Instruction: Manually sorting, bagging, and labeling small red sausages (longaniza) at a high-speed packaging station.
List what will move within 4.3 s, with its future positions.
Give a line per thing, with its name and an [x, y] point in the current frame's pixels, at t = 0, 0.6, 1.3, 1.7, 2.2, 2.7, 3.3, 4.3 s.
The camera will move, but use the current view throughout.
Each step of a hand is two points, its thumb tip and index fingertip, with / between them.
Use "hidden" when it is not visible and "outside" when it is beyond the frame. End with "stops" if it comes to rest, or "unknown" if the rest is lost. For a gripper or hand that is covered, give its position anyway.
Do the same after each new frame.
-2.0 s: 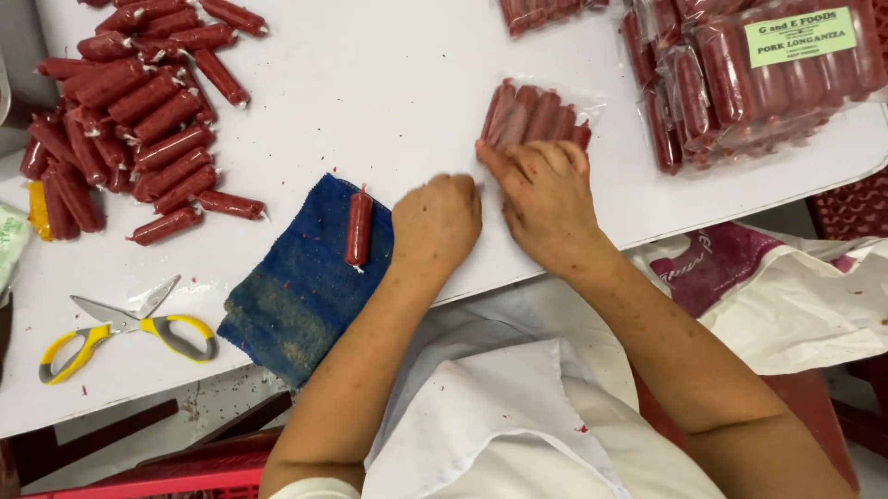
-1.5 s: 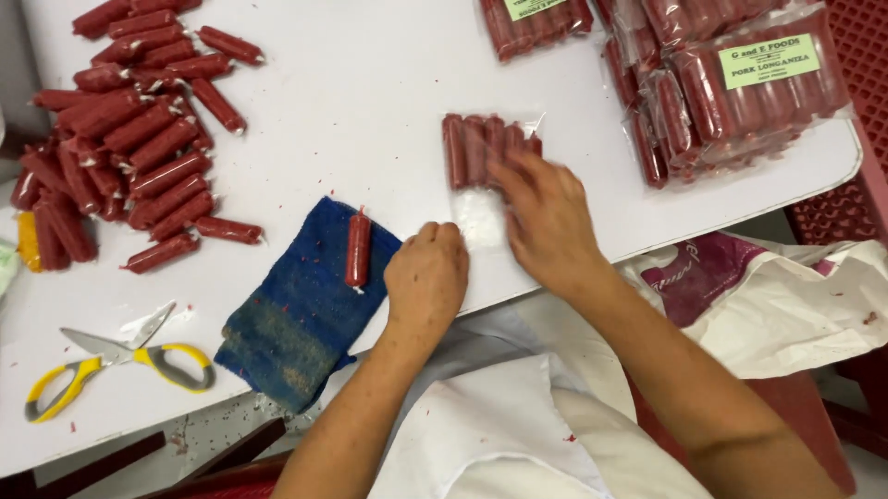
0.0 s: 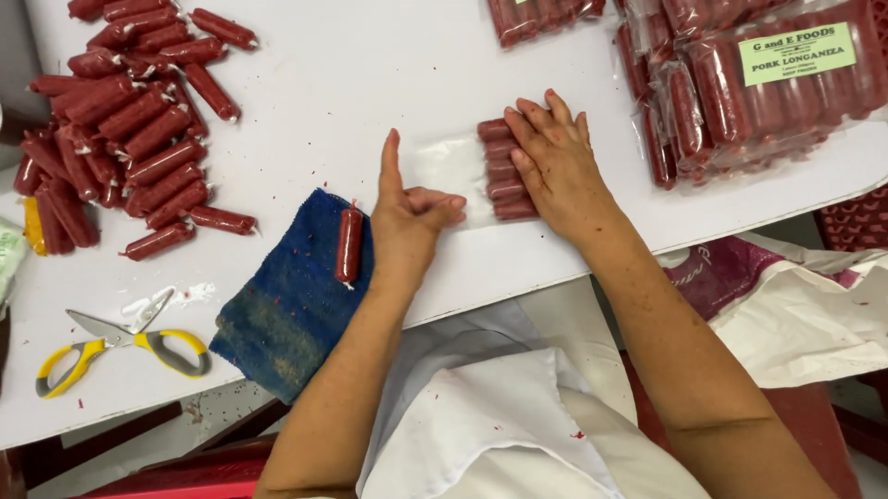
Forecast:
clear bag of red sausages: [497, 171] [490, 167] [490, 174] [490, 174] [512, 178] [527, 178] [518, 193] [534, 224]
light green paper label: hidden hidden hidden hidden [468, 193] [533, 166] [539, 188] hidden
left hand: [462, 205]/[391, 139] [347, 89]/[305, 25] unknown
right hand: [515, 151]/[503, 115] [520, 154]/[520, 111] [526, 157]/[514, 114] [505, 228]/[514, 100] [526, 238]/[532, 97] [525, 241]/[508, 131] [455, 162]/[463, 157] [528, 242]/[641, 108]

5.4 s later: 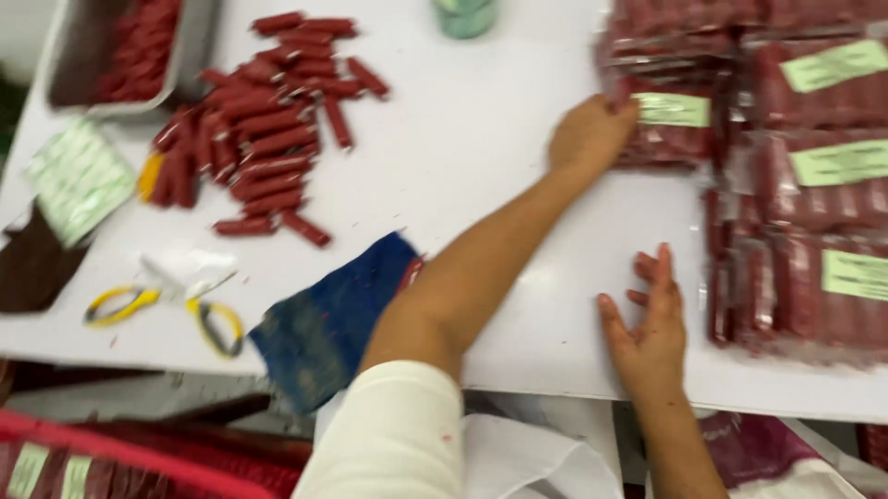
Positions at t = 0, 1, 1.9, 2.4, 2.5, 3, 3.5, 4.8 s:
clear plastic bag: hidden hidden hidden hidden [81, 193] [254, 251] [508, 335] [569, 262]
small red sausage: [244, 226] [244, 226] [244, 226] [244, 226] [244, 226] [244, 226] [244, 226] [289, 218]
left hand: [646, 107]/[619, 122] [108, 220]/[107, 206] [86, 205]/[88, 203] [69, 208]/[81, 199] [49, 192]/[48, 184] [124, 233]/[126, 228] [332, 334]/[427, 231] [345, 221]/[312, 201]
right hand: [604, 299]/[671, 248] [604, 310]/[606, 284] [602, 316]/[601, 294] unknown

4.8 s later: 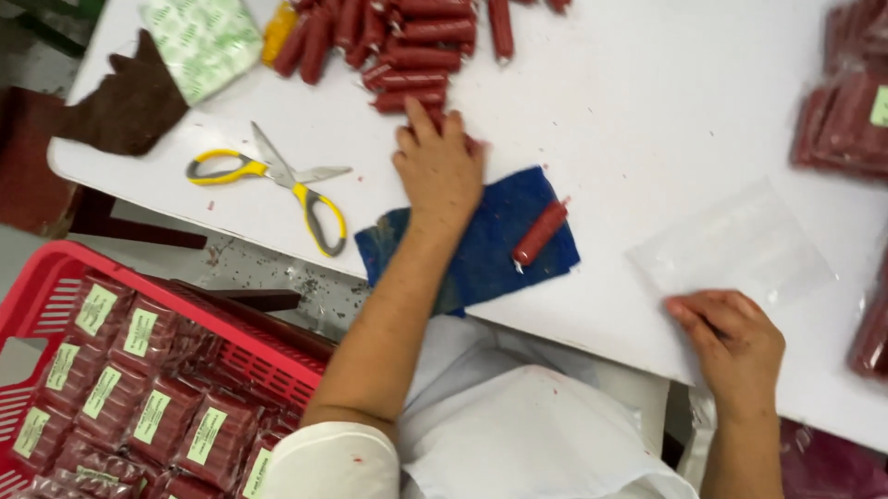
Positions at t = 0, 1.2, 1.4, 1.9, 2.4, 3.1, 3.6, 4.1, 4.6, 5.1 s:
clear plastic bag: [733, 256] [733, 252] [740, 256] [732, 261] [733, 262] [714, 257] [760, 279] [763, 272] [713, 280] [673, 253]
small red sausage: [540, 233] [540, 233] [540, 233] [540, 233] [540, 233] [642, 381] [641, 338] [617, 335] [676, 315] [697, 285]
small red sausage: [461, 139] [571, 211] [571, 211] [571, 211] [532, 204] [665, 355] hidden hidden hidden hidden
small red sausage: [416, 128] [507, 214] [507, 214] [507, 192] [507, 168] [648, 336] hidden hidden hidden hidden
small red sausage: hidden outside hidden hidden hidden [627, 314] hidden hidden hidden [679, 228]
left hand: [479, 147]/[452, 115] outside outside [552, 207]/[561, 168] [511, 206]/[527, 161] [631, 383]/[656, 292] [632, 343]/[684, 299] [624, 342]/[658, 310] [625, 362]/[674, 283] [635, 284]/[680, 227]
right hand: [673, 307]/[675, 301] [685, 325]/[663, 299] [683, 319]/[671, 298] [677, 314]/[656, 295] [681, 324]/[658, 303] [655, 349]/[655, 290] [678, 361]/[679, 289] [676, 359]/[670, 300] [651, 355]/[657, 289] [735, 283]/[747, 248]

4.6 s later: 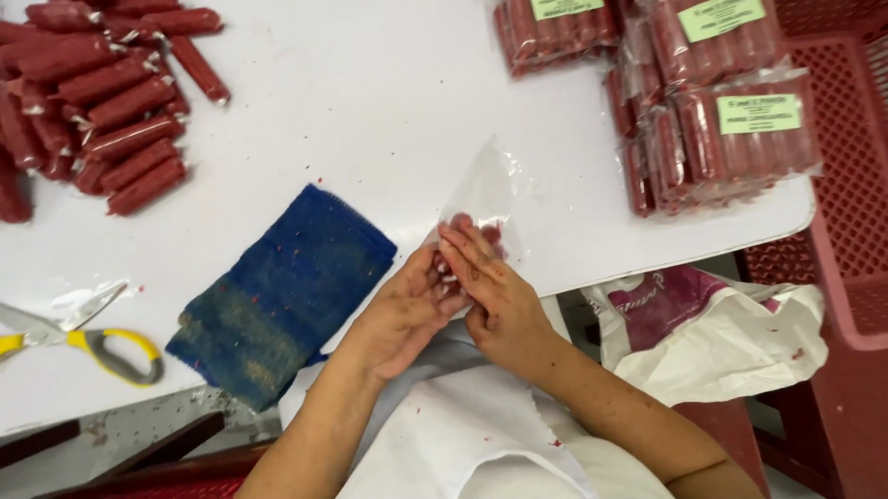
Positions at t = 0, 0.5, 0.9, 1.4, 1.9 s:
clear plastic bag: [479, 208] [449, 200] [441, 206] stops
small red sausage: [479, 249] [487, 213] [478, 218] stops
small red sausage: [147, 186] [147, 186] [147, 186] [145, 151] [192, 238]
left hand: [450, 318]/[458, 226] [442, 241]/[445, 174] [468, 230]/[467, 209] [152, 163]/[178, 143] [152, 179]/[133, 161]
right hand: [477, 295]/[439, 242] [505, 198]/[493, 167] [477, 201]/[477, 171] [521, 188]/[528, 158] [514, 182]/[504, 149]

